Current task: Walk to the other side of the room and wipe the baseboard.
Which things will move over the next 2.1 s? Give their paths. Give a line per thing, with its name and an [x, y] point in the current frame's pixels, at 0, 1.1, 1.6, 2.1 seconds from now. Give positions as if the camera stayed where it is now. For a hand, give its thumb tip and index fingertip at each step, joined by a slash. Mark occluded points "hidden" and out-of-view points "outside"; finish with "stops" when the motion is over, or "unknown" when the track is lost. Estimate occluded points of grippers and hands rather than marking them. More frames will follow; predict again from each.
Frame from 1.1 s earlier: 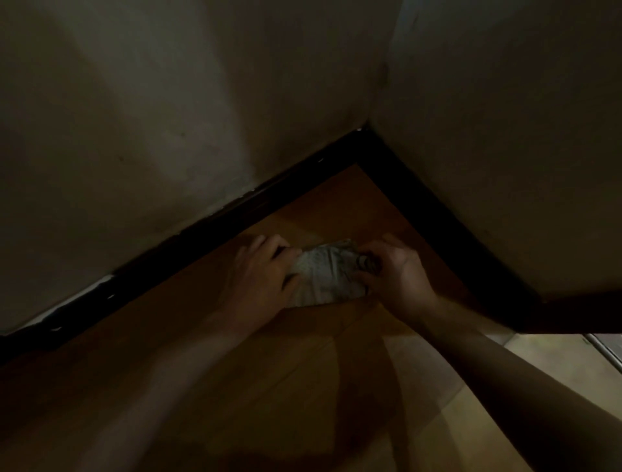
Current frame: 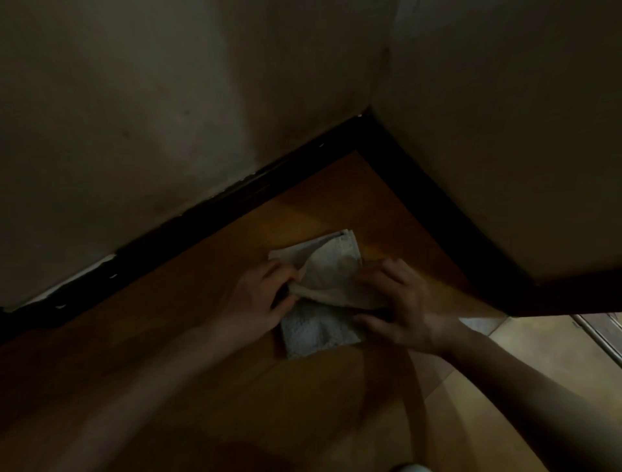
gray cleaning cloth: [321, 292] [321, 264] [335, 210] [337, 206]
left hand: [297, 293]/[297, 282] [324, 305]/[314, 249] [340, 248]/[324, 207] [342, 240]/[322, 207]
right hand: [358, 310]/[356, 280] [328, 282]/[341, 240] [344, 227]/[355, 197] [345, 215]/[357, 190]

